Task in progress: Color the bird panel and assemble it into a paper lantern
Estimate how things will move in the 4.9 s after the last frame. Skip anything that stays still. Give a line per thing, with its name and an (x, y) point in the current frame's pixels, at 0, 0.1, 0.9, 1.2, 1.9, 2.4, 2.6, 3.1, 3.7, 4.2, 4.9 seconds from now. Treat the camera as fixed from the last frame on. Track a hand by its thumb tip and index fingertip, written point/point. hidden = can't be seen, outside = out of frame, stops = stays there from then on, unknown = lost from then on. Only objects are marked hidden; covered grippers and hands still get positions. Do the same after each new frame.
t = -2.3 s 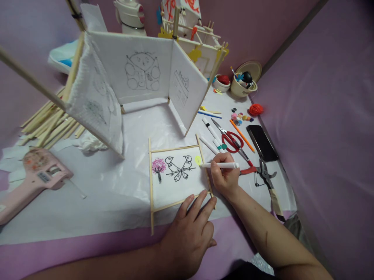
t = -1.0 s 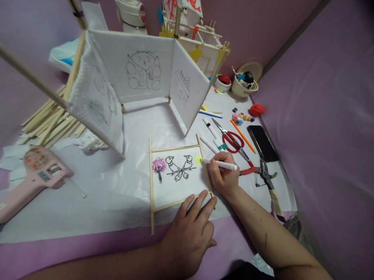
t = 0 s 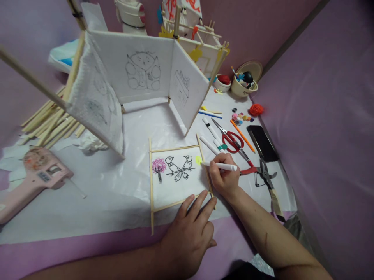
white marker with yellow tip: (221, 166) (220, 167) (219, 162) (221, 164) (219, 165) (222, 165) (222, 167) (225, 165) (222, 167) (227, 167) (260, 187)
left hand: (217, 243)/(207, 231) (217, 243)/(207, 231) (217, 244)/(207, 231) (217, 243)/(206, 231) (217, 243)/(206, 231) (217, 244)/(207, 231) (217, 244)/(207, 231) (217, 244)/(207, 230) (217, 244)/(207, 231) (216, 243)/(206, 231) (219, 237)/(205, 239)
right hand: (212, 162)/(214, 166) (211, 164)/(214, 168) (211, 159)/(213, 161) (212, 160)/(214, 165) (211, 162)/(213, 166) (213, 161)/(216, 166) (213, 163)/(215, 168) (215, 162)/(218, 167) (213, 164)/(215, 169) (217, 163)/(219, 166) (273, 178)/(261, 187)

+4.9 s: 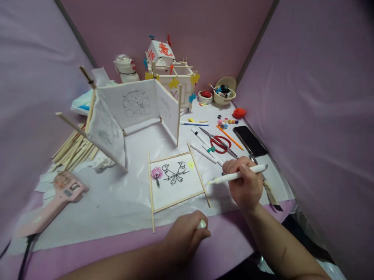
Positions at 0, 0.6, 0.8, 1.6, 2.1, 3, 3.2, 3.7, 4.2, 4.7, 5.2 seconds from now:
white marker with yellow tip: (237, 175) (225, 196) (216, 202) (216, 212) (211, 211) (190, 133) stops
white marker with green band: (213, 156) (213, 156) (213, 156) (213, 156) (213, 156) (213, 157) (210, 163) (204, 163) (221, 152) (223, 220) (256, 165)
white cap of yellow marker: (202, 225) (199, 215) (199, 216) (202, 221) (198, 222) hidden hidden hidden hidden hidden hidden
white cap of green marker: hidden hidden hidden hidden hidden hidden hidden (201, 149) (209, 149) hidden hidden
left hand: (210, 225)/(202, 233) (208, 218)/(204, 222) (207, 220)/(205, 219) (209, 230)/(204, 230) (204, 226)/(202, 229) (212, 235)/(214, 222) (211, 234)/(215, 227) (212, 236)/(216, 230) (208, 231)/(212, 225) (210, 225)/(205, 230) (213, 231)/(196, 251)
right hand: (238, 163)/(233, 173) (220, 191)/(220, 202) (210, 200)/(215, 210) (211, 204)/(222, 213) (206, 207)/(219, 209) (219, 149)/(216, 148) (219, 157)/(219, 160) (211, 162)/(212, 161) (222, 165)/(211, 156) (236, 243)/(213, 233) (241, 161)/(240, 181)

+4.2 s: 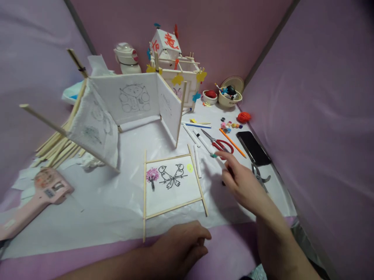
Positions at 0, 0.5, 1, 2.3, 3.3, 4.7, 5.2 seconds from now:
white marker with green band: (223, 161) (222, 242) (268, 185) (211, 173) stops
left hand: (203, 250)/(208, 243) (206, 245)/(200, 248) (211, 258)/(189, 277) (213, 268)/(198, 245) (213, 266)/(199, 244) stops
right hand: (224, 175)/(212, 164) outside/(210, 262) (249, 178)/(245, 201) (199, 171)/(203, 175) stops

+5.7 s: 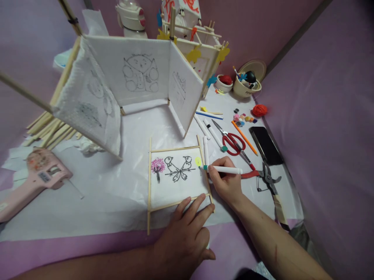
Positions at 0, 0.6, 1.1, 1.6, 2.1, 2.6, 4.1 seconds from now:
right hand: (210, 166)/(214, 171) (209, 167)/(214, 172) (210, 170)/(217, 176) (211, 167)/(215, 172) (211, 167)/(215, 173) (210, 172)/(217, 177) (210, 173)/(217, 178)

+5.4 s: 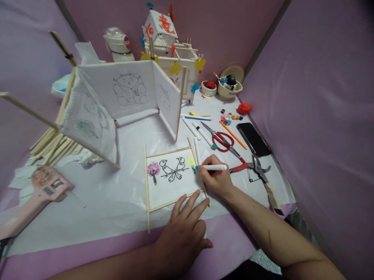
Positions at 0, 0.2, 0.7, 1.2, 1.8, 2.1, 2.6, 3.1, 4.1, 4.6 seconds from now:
white marker with green band: (211, 167) (214, 168) (213, 167) (214, 167) (214, 163) (214, 163) (217, 154) (214, 158) (218, 164) (240, 176)
white cap of green marker: hidden hidden hidden hidden hidden hidden hidden hidden (213, 238) (203, 211)
left hand: (214, 247)/(201, 232) (214, 248)/(201, 233) (215, 246)/(201, 231) (215, 238)/(204, 226) (211, 236)/(204, 223) (210, 234)/(202, 223) (221, 231)/(211, 214) (221, 239)/(209, 221) (219, 238)/(207, 232) (212, 215)/(207, 221)
right hand: (201, 167)/(206, 171) (203, 168)/(209, 172) (202, 165)/(206, 170) (203, 166)/(208, 171) (208, 162)/(210, 167) (207, 163)/(208, 167) (206, 155)/(205, 155) (203, 158)/(205, 161) (207, 162)/(206, 162) (228, 174)/(227, 182)

